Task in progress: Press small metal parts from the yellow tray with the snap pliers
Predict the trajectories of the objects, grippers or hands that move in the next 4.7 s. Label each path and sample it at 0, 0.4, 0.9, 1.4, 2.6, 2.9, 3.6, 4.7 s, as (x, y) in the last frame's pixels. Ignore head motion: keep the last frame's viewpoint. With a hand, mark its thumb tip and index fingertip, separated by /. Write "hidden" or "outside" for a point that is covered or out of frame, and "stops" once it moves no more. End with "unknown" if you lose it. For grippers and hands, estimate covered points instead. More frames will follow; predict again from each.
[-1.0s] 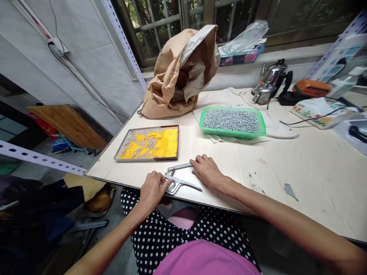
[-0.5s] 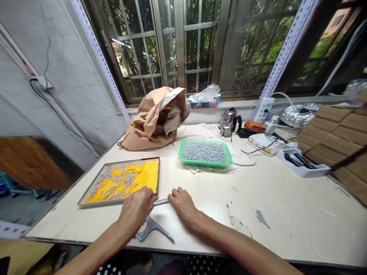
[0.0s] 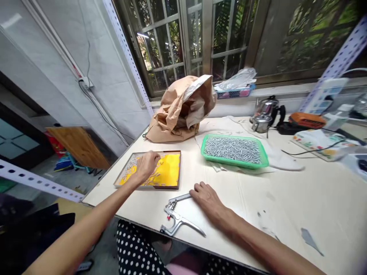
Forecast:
small metal part: hidden hidden (159, 185) (166, 180) (168, 215) (168, 216) (167, 217) (171, 221)
left hand: (159, 157)/(160, 158) (158, 174)/(159, 176) (161, 185)/(159, 187) (171, 183)/(169, 183) (170, 219)/(171, 222) (173, 241)/(182, 238) (169, 217)/(167, 220) (177, 222)/(171, 226)
right hand: (195, 196)/(194, 198) (197, 195)/(193, 197) (196, 195)/(194, 196) (166, 178)/(168, 180) (195, 204)/(193, 206) (193, 191)/(193, 194) (191, 215)/(190, 218) (190, 217)/(192, 217)

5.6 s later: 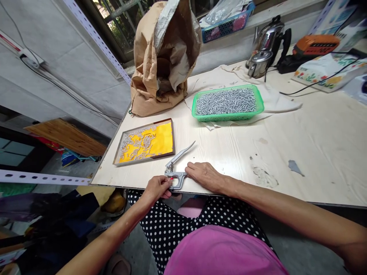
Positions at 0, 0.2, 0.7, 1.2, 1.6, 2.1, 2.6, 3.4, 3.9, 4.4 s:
silver snap pliers: (181, 174) (181, 174) (180, 174) (181, 175) (182, 175) (186, 173) (186, 175) (186, 176) (183, 176) (189, 170)
left hand: (176, 181)/(172, 185) (177, 181)/(172, 186) (178, 181)/(173, 185) (180, 181)/(173, 185) (181, 180)/(173, 184) (180, 177)/(176, 182) (180, 180)/(175, 186) (177, 183)/(175, 186) (178, 178)/(176, 178) (194, 169)/(191, 164)
right hand: (189, 173)/(189, 175) (189, 173)/(190, 175) (189, 155)/(187, 154) (191, 150)/(191, 153) (192, 148)/(192, 152) (199, 145)/(199, 150) (200, 148)/(200, 153) (196, 181)/(199, 161) (197, 178)/(199, 167) (193, 169)/(194, 164)

